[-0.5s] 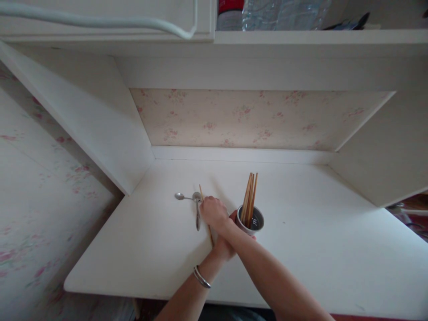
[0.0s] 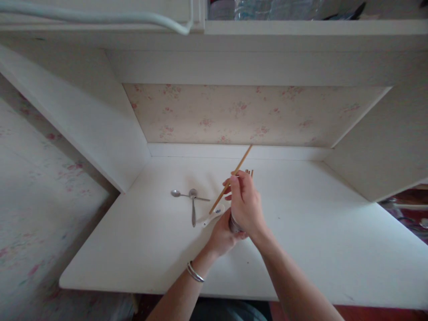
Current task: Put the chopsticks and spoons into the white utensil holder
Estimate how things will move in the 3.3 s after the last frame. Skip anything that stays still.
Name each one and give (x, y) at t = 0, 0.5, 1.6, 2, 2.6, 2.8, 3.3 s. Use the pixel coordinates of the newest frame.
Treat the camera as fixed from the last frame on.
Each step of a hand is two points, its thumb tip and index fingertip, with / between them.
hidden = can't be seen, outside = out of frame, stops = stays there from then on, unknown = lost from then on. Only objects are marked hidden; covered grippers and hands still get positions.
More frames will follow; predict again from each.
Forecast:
white perforated utensil holder: (234, 223) (244, 218) stops
bunch of wooden chopsticks: (249, 175) (244, 197) stops
single wooden chopstick: (231, 179) (267, 187) hidden hidden hidden hidden hidden
left hand: (248, 232)/(244, 212) (254, 237)/(245, 209) (249, 242)/(239, 213) (197, 209)/(195, 209) (191, 202)/(190, 206) (187, 203)/(187, 202) (201, 202)/(193, 195)
right hand: (233, 178)/(229, 176) (271, 184)/(267, 184) (238, 229)/(249, 204) (236, 229)/(246, 208) stops

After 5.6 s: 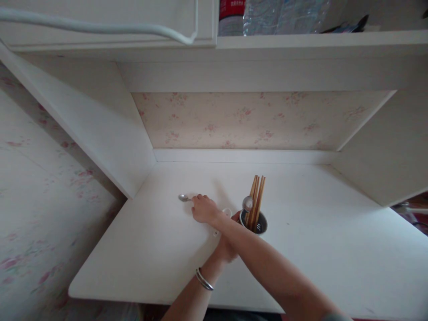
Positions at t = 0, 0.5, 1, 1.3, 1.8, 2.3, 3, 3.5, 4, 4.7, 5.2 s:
white perforated utensil holder: (253, 225) (252, 224) (252, 225) (252, 226) (252, 227) (256, 227) (256, 226) hidden hidden (261, 224) (291, 207)
bunch of wooden chopsticks: (255, 202) (255, 202) (256, 203) (257, 203) (258, 203) (260, 204) (258, 203) hidden hidden (264, 197) (302, 184)
short metal spoon: (247, 207) (248, 207) (248, 207) (248, 208) (248, 207) (250, 208) (249, 208) hidden hidden (253, 203) (289, 188)
long thin metal spoon: (189, 198) (184, 202) (254, 187) (281, 201) (267, 205) (269, 206) (267, 203) hidden hidden (272, 199) (310, 188)
white ceramic spoon: (225, 215) (225, 215) (225, 215) (225, 215) (225, 215) (225, 215) (225, 217) (224, 214) (258, 215) (264, 221) (298, 205)
left hand: (248, 227)/(249, 213) (254, 236)/(244, 213) unknown
right hand: (194, 208)/(193, 203) (190, 207)/(190, 203) (248, 196)/(248, 186) (279, 201)/(278, 197) (261, 213)/(261, 215) (248, 236)/(259, 212) (248, 237)/(257, 215) unknown

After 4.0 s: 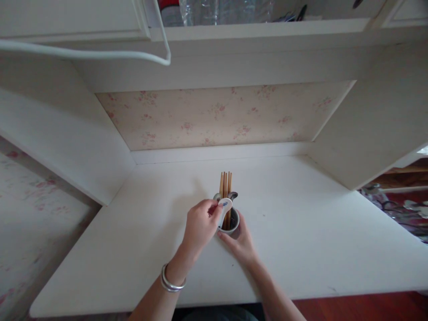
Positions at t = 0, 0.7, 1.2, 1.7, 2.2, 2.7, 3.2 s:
white perforated utensil holder: hidden (231, 219) (262, 199) (286, 185) (286, 184) (282, 184) (282, 184)
bunch of wooden chopsticks: hidden (230, 192) (269, 176) (300, 162) stops
short metal spoon: hidden (221, 199) (258, 181) (287, 166) stops
long thin metal spoon: hidden (237, 194) (275, 179) (306, 167) stops
white ceramic spoon: (224, 210) (234, 215) (269, 196) (296, 181) stops
left hand: (222, 204)/(221, 208) (209, 220)/(210, 219) (206, 233)/(209, 236) (205, 231)/(210, 231) (205, 232)/(209, 234) (204, 229)/(208, 231) (204, 227)/(207, 230)

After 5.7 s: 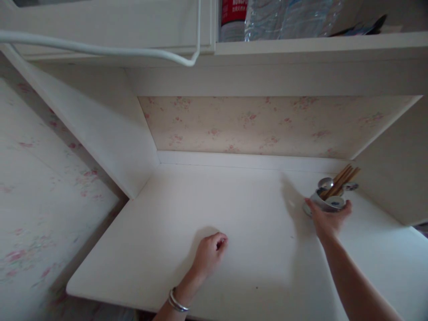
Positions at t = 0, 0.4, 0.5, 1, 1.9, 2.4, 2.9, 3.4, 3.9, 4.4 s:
white perforated utensil holder: (322, 204) (291, 213) (264, 230) (236, 271) (255, 291) (255, 289) (252, 291) (249, 288) (246, 272) (227, 215)
bunch of wooden chopsticks: (340, 182) (286, 183) (250, 196) (203, 235) (183, 197) (177, 185) (173, 189) stops
short metal spoon: (325, 185) (280, 192) (247, 206) hidden hidden hidden hidden hidden hidden hidden
long thin metal spoon: (350, 188) (293, 184) (257, 195) hidden hidden hidden hidden hidden hidden hidden
white ceramic spoon: (335, 202) (297, 202) (266, 215) hidden hidden (185, 184) stops
left hand: (227, 241)/(230, 243) (225, 232)/(223, 224) (222, 225)/(218, 209) (208, 223)/(212, 221) unknown
right hand: (306, 199)/(345, 200) (281, 211)/(300, 200) (258, 231)/(266, 207) (230, 247)/(223, 255) (254, 268)/(238, 263) (254, 269)/(235, 261) (252, 272)/(235, 260) (250, 270)/(235, 256) (253, 267)/(243, 240) (240, 253)/(249, 223)

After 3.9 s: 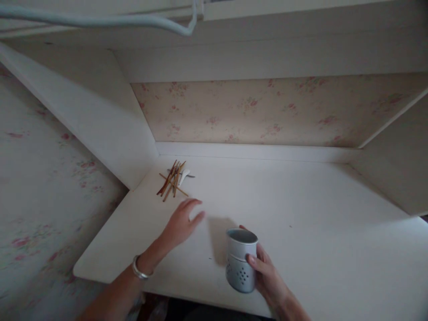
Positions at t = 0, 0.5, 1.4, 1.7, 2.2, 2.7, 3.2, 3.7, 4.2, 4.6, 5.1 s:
white perforated utensil holder: (241, 259) (224, 204) (202, 167) stops
left hand: (200, 213)/(197, 202) (228, 221)/(224, 199) (204, 181)/(198, 171) (215, 222)/(213, 223) (228, 225)/(221, 233) stops
right hand: (249, 254)/(240, 229) (236, 241)/(247, 212) (235, 242)/(232, 238) (232, 241)/(229, 242) (230, 233)/(227, 236) (231, 234)/(228, 237) (233, 233)/(230, 235) (233, 233)/(231, 236) (233, 232)/(231, 236) (232, 232)/(232, 236) (232, 221)/(232, 223)

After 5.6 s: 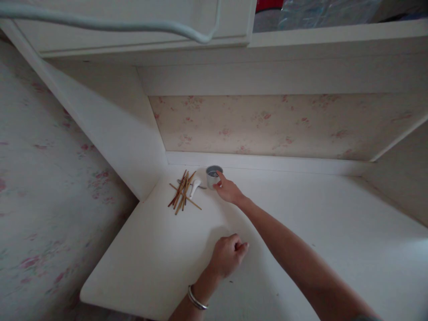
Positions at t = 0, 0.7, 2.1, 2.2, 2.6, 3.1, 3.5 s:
white perforated utensil holder: (214, 177) (255, 206) (271, 235) stops
bunch of wooden chopsticks: (182, 192) (182, 192) (187, 188) (188, 191) (208, 209) (215, 217) (212, 229)
white ceramic spoon: (195, 186) (195, 186) (200, 185) (201, 189) (220, 215) (230, 222) (226, 225)
left hand: (246, 244)/(240, 253) (238, 249)/(237, 252) (201, 189)/(198, 182) (202, 193)/(200, 185) (220, 221)/(220, 209) (223, 224)/(222, 214) (199, 248)/(197, 244)
right hand: (215, 186)/(215, 175) (263, 215)/(260, 212) (289, 262)/(284, 252) (288, 261)/(283, 252) (285, 261)/(279, 253) (291, 269)/(286, 262) (237, 271)/(233, 264)

